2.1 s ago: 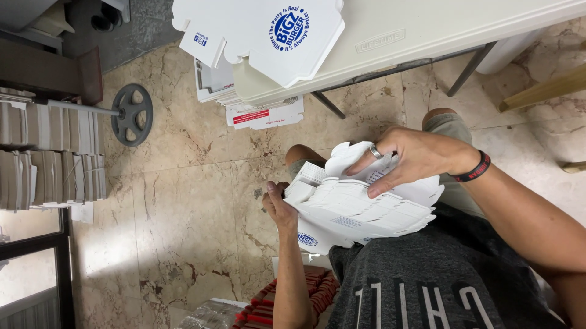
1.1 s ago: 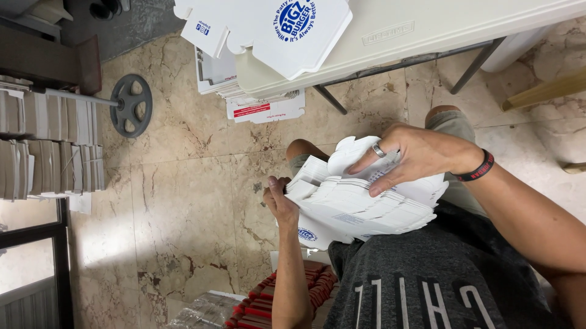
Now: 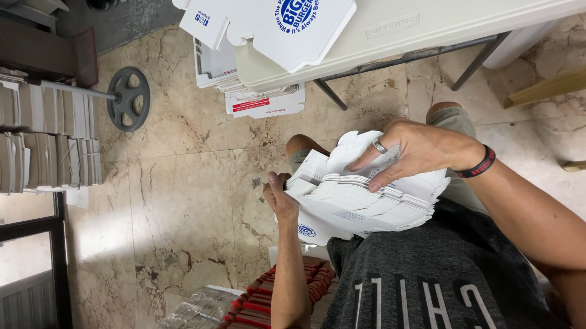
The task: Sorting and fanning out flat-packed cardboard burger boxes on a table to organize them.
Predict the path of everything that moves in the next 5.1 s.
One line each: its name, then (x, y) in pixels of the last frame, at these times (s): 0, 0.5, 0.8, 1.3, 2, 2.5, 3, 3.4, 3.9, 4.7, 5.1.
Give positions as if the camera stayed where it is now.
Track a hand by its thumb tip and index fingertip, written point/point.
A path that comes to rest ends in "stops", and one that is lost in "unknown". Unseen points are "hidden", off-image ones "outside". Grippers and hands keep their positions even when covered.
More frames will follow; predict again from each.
left hand: (270, 174)/(291, 192) (270, 174)/(279, 193) (270, 174)/(280, 193) (270, 176)/(278, 194) (270, 176)/(280, 194) (271, 177)/(280, 195) (272, 178)/(286, 196) (273, 179)/(289, 195) (273, 179)/(285, 198) stops
right hand: (368, 194)/(348, 171) (369, 158)/(349, 160) (370, 199)/(347, 161) (372, 190)/(347, 162) (369, 202)/(345, 176) (359, 174)/(335, 165) (367, 207)/(344, 180) (369, 203)/(343, 179) (366, 182)/(342, 182) (362, 192)/(340, 174) (364, 206)/(339, 186)

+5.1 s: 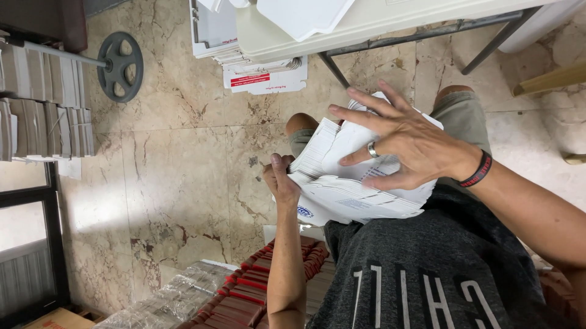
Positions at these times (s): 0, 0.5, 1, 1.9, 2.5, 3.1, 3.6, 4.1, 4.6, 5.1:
right hand: (368, 190)/(343, 167) (369, 192)/(344, 166) (358, 164)/(333, 163) (366, 193)/(342, 169) (367, 192)/(342, 170) (358, 166)/(332, 174) (366, 202)/(338, 175) (350, 173)/(330, 176) (354, 204)/(333, 178) (357, 202)/(335, 180)

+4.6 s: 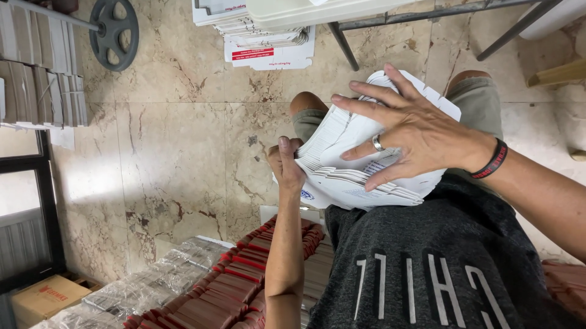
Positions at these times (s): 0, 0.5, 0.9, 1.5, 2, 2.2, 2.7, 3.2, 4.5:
thick stack of flat white burger boxes: (368, 152) (368, 151) (367, 151) (369, 151) (359, 156) (355, 159) (370, 130) (375, 139) (399, 133)
thin bunch of flat white burger boxes: hidden hidden hidden hidden hidden hidden (354, 176) outside outside
left hand: (284, 140)/(291, 165) (283, 144)/(294, 167) (283, 146)/(293, 169) (284, 140)/(291, 165) (289, 123)/(309, 143) (324, 101)/(327, 118) (348, 117)/(335, 88) (366, 104)/(356, 82) (411, 94)/(399, 47)
right hand: (367, 188)/(346, 160) (370, 187)/(347, 162) (361, 168)/(347, 164) (356, 159)/(342, 160) (352, 183)/(346, 150) (370, 150)/(373, 141) (455, 174)/(438, 163) outside (494, 130)/(502, 112)

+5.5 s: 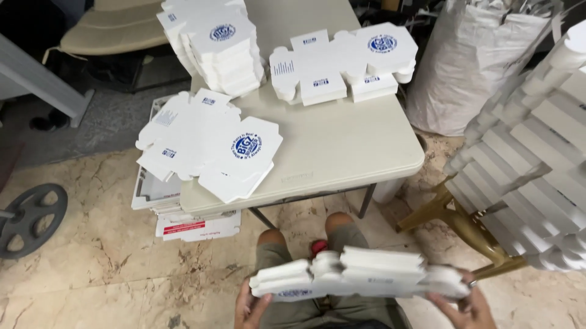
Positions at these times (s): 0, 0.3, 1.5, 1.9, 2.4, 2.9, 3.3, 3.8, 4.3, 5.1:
thick stack of flat white burger boxes: (357, 277) (352, 302) (376, 144) (371, 137) stops
medium stack of flat white burger boxes: (209, 149) (209, 149) (200, 136) (196, 140) (199, 147) (199, 145) (186, 142) (180, 189) (202, 184) (169, 116)
left hand: (267, 291)/(261, 271) (261, 305)/(272, 262) (263, 176)/(247, 144) (181, 180)/(148, 179) (236, 182)/(206, 177) (234, 179)/(205, 179) (220, 179)/(200, 183) (150, 267)/(159, 239) (177, 258)/(180, 251) (122, 198)/(106, 197)
right hand: (430, 296)/(442, 273) (416, 302)/(418, 271) (430, 121)/(437, 129) (266, 114)/(280, 110) (238, 144)/(259, 123) (242, 137)/(253, 119) (221, 138)/(238, 126) (189, 228)/(202, 239) (212, 132)/(220, 120) (241, 55)/(234, 32)

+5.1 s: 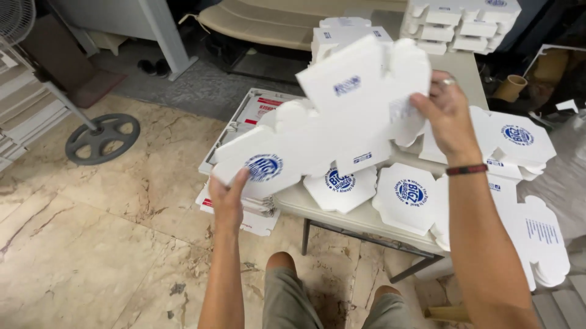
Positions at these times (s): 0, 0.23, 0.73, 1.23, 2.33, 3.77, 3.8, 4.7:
medium stack of flat white burger boxes: (330, 123) (340, 137) (337, 140) (419, 144) outside outside outside outside
left hand: (249, 171)/(234, 163) (272, 167)/(251, 149) (273, 169)/(258, 153) (319, 166)/(323, 152) (245, 308)/(224, 292) (286, 285)/(288, 312) (285, 285)/(287, 315) (238, 312)/outside
right hand: (410, 99)/(413, 79) (418, 122)/(418, 104) (398, 119)/(399, 117) (523, 94)/(537, 87) (311, 289)/(340, 286) unknown

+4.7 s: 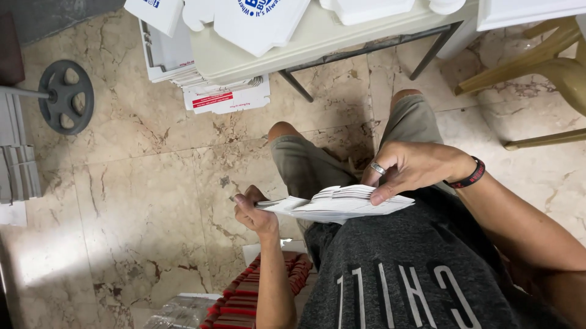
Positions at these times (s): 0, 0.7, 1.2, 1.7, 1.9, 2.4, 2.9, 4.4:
right hand: (370, 205)/(357, 199) (371, 210)/(355, 205) (369, 213)/(342, 187) stops

